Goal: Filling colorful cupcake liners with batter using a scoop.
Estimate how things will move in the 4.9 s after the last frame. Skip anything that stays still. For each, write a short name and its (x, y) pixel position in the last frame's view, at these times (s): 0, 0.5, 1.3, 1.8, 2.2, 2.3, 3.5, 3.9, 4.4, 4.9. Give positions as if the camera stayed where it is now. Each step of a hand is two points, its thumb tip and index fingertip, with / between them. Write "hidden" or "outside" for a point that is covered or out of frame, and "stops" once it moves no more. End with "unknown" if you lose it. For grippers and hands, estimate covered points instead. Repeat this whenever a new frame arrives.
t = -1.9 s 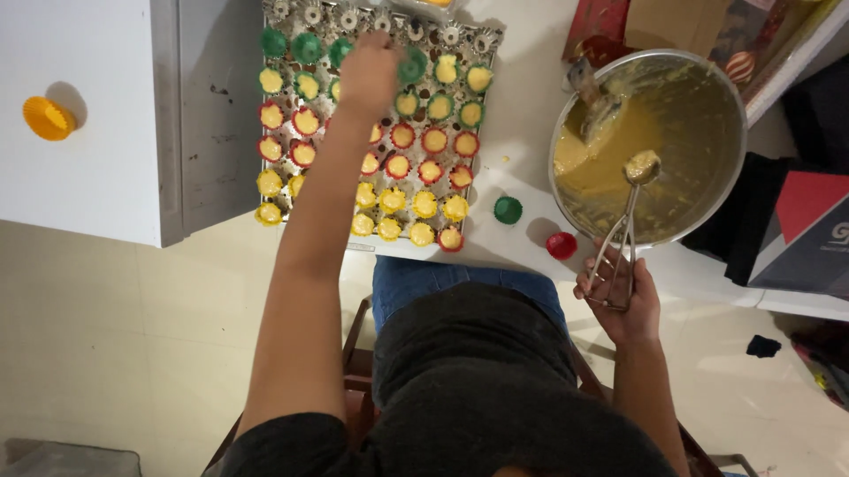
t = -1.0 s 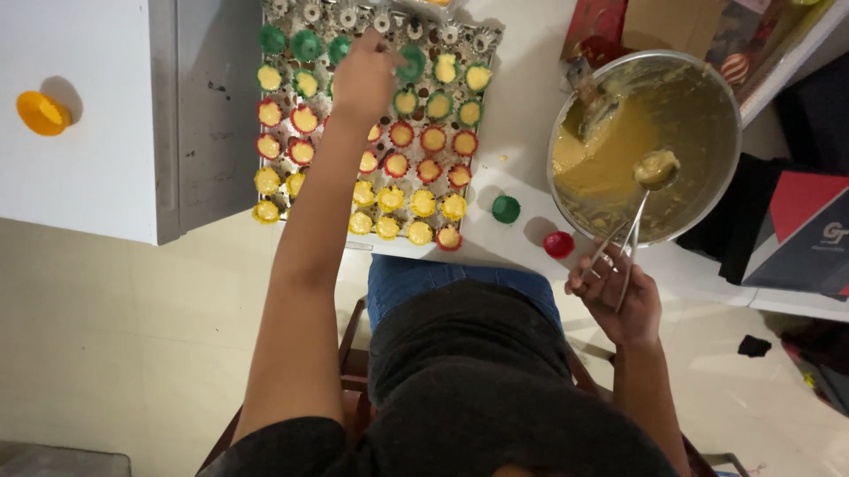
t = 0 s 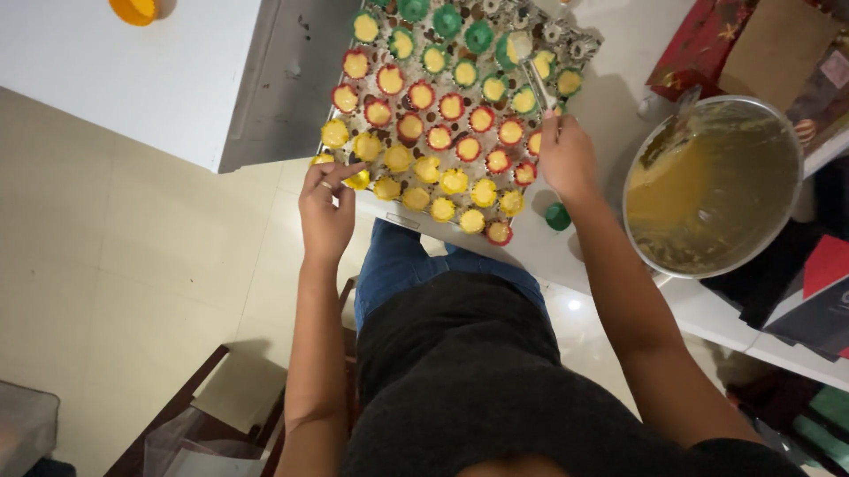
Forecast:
metal batter scoop: (536, 85) (539, 84) (536, 85) (541, 77) (534, 83) (534, 84) (530, 83) (555, 103) (676, 252) (667, 211)
left hand: (346, 191)/(360, 166) (341, 188)/(356, 165) (382, 175)/(399, 157) (380, 174)/(399, 153) (382, 174)/(397, 154) (383, 175)/(398, 156) (392, 170)/(414, 151) (412, 160)/(433, 148) (496, 174)/(517, 165) (582, 200)/(594, 175)
right hand: (549, 114)/(551, 131) (546, 111)/(552, 130) (546, 114)/(554, 130) (552, 109)/(557, 125) (544, 111)/(552, 128) (544, 109)/(550, 127) (537, 112)/(538, 134) (577, 126)/(536, 146) (692, 290)/(645, 284) (685, 237)/(668, 241)

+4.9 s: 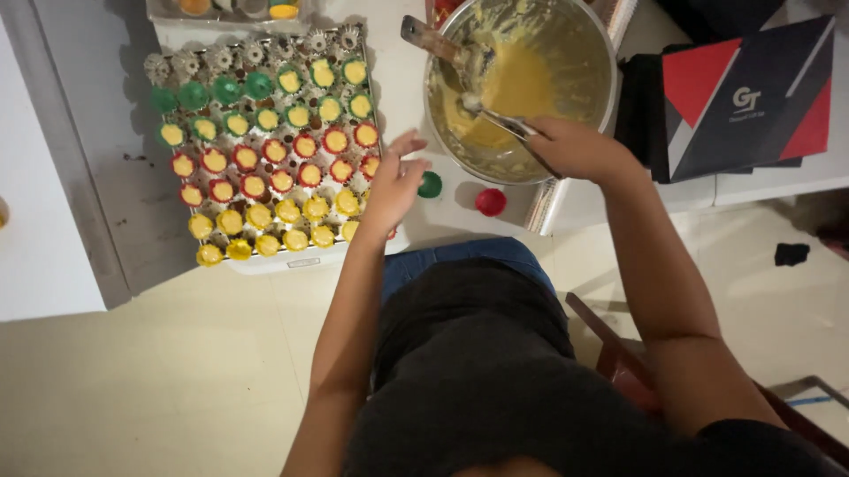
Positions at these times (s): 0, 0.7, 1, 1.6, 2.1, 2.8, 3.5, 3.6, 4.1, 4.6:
metal batter scoop: (507, 125) (551, 110) (533, 121) (527, 128) (507, 152) (541, 143) (523, 174) (530, 174) (512, 121) (517, 138)
steel mixing bowl: (521, 87) (507, 82) (508, 82) (517, 78) (518, 79) (519, 79) (519, 87) (519, 87) (519, 87) (538, 85)
left hand: (419, 161)/(420, 134) (439, 170)/(441, 152) (445, 167)/(453, 149) (450, 170)/(457, 150) (453, 169)/(457, 152) (452, 169)/(459, 147) (412, 179)/(421, 167) (396, 179)/(406, 162) (435, 135)/(433, 120) (442, 126)/(456, 128)
right hand: (533, 139)/(534, 149) (578, 120)/(580, 119) (553, 134)/(561, 134) (562, 131)/(554, 135) (530, 158)/(531, 141) (562, 154)/(565, 144) (558, 210)/(554, 188) (562, 216)/(556, 190) (531, 140)/(525, 124) (554, 152)/(541, 147)

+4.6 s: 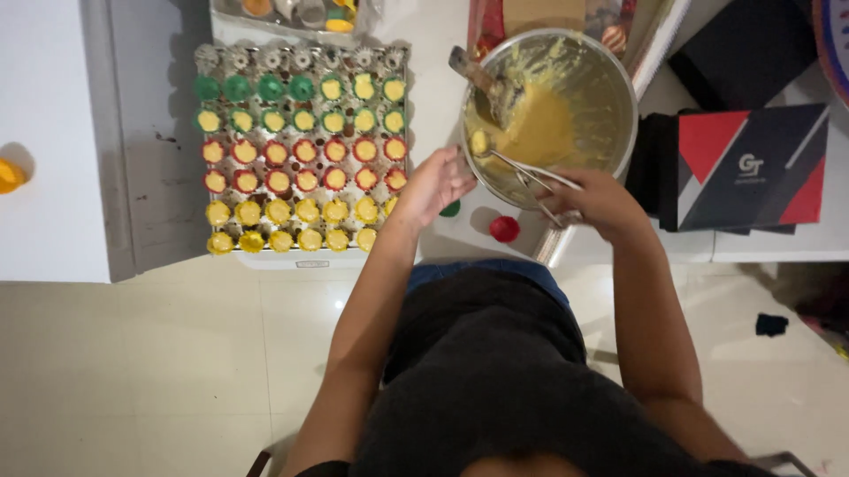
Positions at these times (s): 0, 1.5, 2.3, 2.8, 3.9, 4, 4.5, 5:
metal batter scoop: (520, 168) (352, 104) (340, 104) (336, 102) (337, 99) (334, 99) (341, 103) (341, 113)
steel mixing bowl: (549, 119) (580, 112) stops
left hand: (451, 148)/(464, 153) (230, 251)/(254, 233) (213, 246)/(238, 230) (211, 243)/(239, 227) (212, 240)/(235, 224) (210, 241)/(233, 224) (211, 243)/(235, 226) (136, 311)/(181, 310)
right hand: (554, 185)/(541, 179) (382, 127)/(382, 143) (358, 124)/(379, 134) (353, 123)/(375, 133) (352, 118)/(376, 130) (348, 118)/(373, 129) (355, 121)/(378, 132) (357, 113)/(350, 143)

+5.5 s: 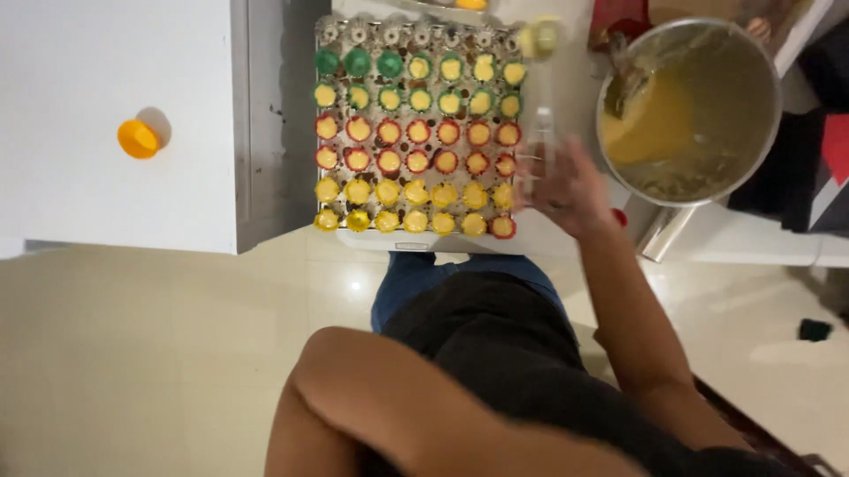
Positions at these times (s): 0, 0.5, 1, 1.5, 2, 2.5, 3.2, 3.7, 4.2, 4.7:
metal batter scoop: (541, 106) (720, 163) (704, 151) (683, 163) (678, 190) (724, 174) (694, 216) (689, 213) (688, 205) (678, 204)
steel mixing bowl: (688, 113) (688, 113) (688, 113) (689, 135) (698, 140) (716, 136) (775, 125) stops
left hand: (542, 251)/(535, 256) (581, 247)/(586, 227) (600, 165)/(586, 140) (595, 163)/(586, 159) (607, 191)/(599, 192) (611, 188)/(601, 189) (587, 169)/(576, 167) (572, 169)/(569, 166) (562, 180)/(563, 177) (563, 187)/(565, 184)
right hand: (572, 139)/(520, 152) (737, 200)/(745, 177) (728, 151)/(739, 152) (707, 168)/(708, 161) (694, 185)/(691, 199) (784, 174)/(744, 186) (729, 243)/(687, 242) (729, 245)/(689, 251) (718, 237)/(690, 247) (709, 233)/(685, 245)

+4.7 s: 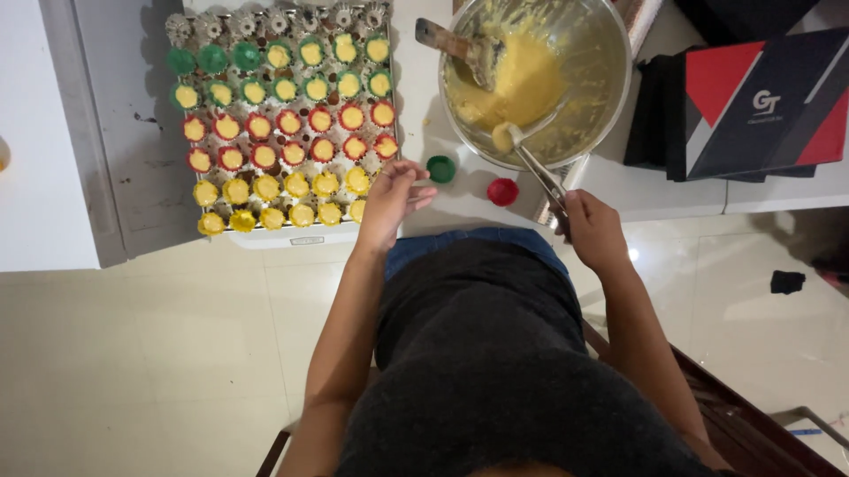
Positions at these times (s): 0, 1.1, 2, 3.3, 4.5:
metal batter scoop: (536, 170) (544, 178) (540, 187) (533, 178) (286, 80)
left hand: (409, 173)/(415, 170) (417, 177)/(422, 170) (417, 178)/(424, 174) (399, 179)/(410, 176) (217, 254)/(226, 245)
right hand: (567, 194)/(556, 210) (581, 194)/(564, 215) (574, 206)/(549, 226) (566, 197)/(536, 206) (300, 100)/(326, 103)

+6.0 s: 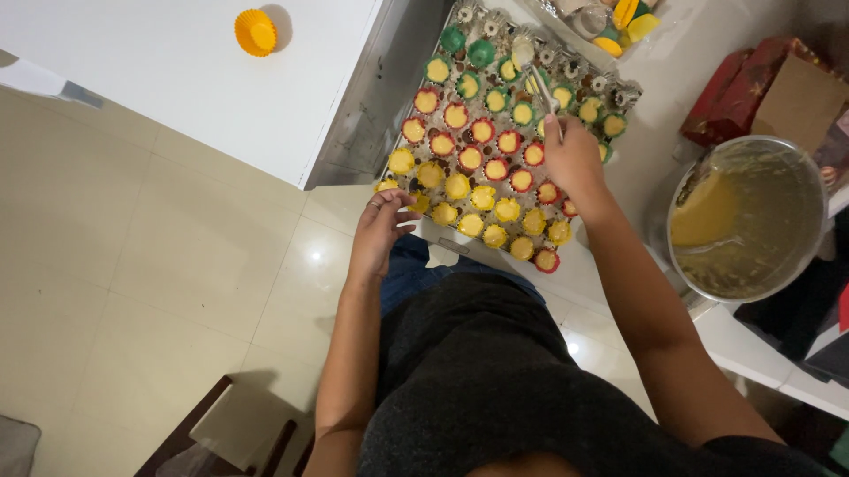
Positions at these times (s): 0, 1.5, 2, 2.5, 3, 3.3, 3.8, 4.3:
metal batter scoop: (541, 86) (531, 93) (538, 89) (546, 87) (571, 133) (733, 237) (771, 245) hidden
left hand: (395, 200)/(404, 195) (393, 198)/(402, 194) (393, 196)/(401, 193) (393, 198)/(401, 193) (409, 197)/(417, 192) (482, 197)/(488, 197) (616, 226)/(616, 213) (619, 231)/(612, 206)
right hand: (550, 118)/(556, 128) (542, 122)/(549, 134) (546, 116)/(552, 133) (556, 120)/(553, 131) (596, 161)/(549, 170) (741, 277)/(677, 246) (780, 278)/(781, 278) (723, 236)/(725, 237)

